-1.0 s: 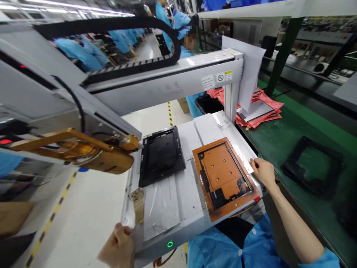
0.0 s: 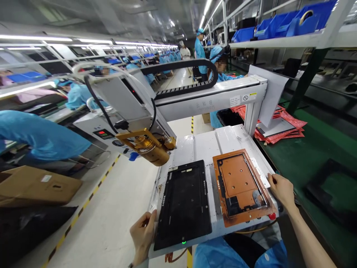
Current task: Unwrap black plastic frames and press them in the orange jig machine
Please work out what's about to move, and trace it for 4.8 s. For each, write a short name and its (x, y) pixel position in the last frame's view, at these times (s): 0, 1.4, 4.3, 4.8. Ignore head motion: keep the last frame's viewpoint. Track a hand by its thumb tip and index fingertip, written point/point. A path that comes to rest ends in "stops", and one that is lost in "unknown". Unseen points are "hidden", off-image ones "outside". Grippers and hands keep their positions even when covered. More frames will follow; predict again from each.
black hinged jig lid: (183, 203) (183, 194) hidden (192, 175)
black plastic frame: (183, 203) (183, 203) (340, 194) (337, 191)
left hand: (154, 211)/(150, 226) (172, 168)/(166, 179) unknown
right hand: (268, 175)/(272, 185) (182, 227)/(186, 215) (350, 183)/(352, 187) (331, 207)/(327, 204)

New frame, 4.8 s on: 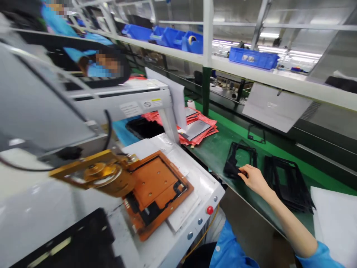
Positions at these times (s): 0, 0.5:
right hand: (240, 174)/(238, 173) outside

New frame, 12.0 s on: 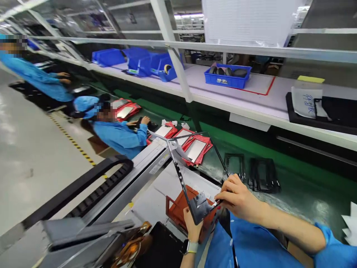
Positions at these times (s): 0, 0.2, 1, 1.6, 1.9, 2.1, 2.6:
orange hinged jig lid: hidden (180, 213) (182, 218) (184, 221) (174, 226) (172, 231) (171, 230)
black plastic frame: (200, 175) (207, 166) (233, 165) stops
black plastic frame: hidden hidden (263, 172) (218, 176) (193, 208) stops
right hand: (218, 198)/(215, 199) (222, 190)/(221, 189) (238, 159)/(239, 156) (226, 190)/(224, 190) (209, 212)/(208, 214) (210, 212)/(208, 213) (211, 224)/(202, 217)

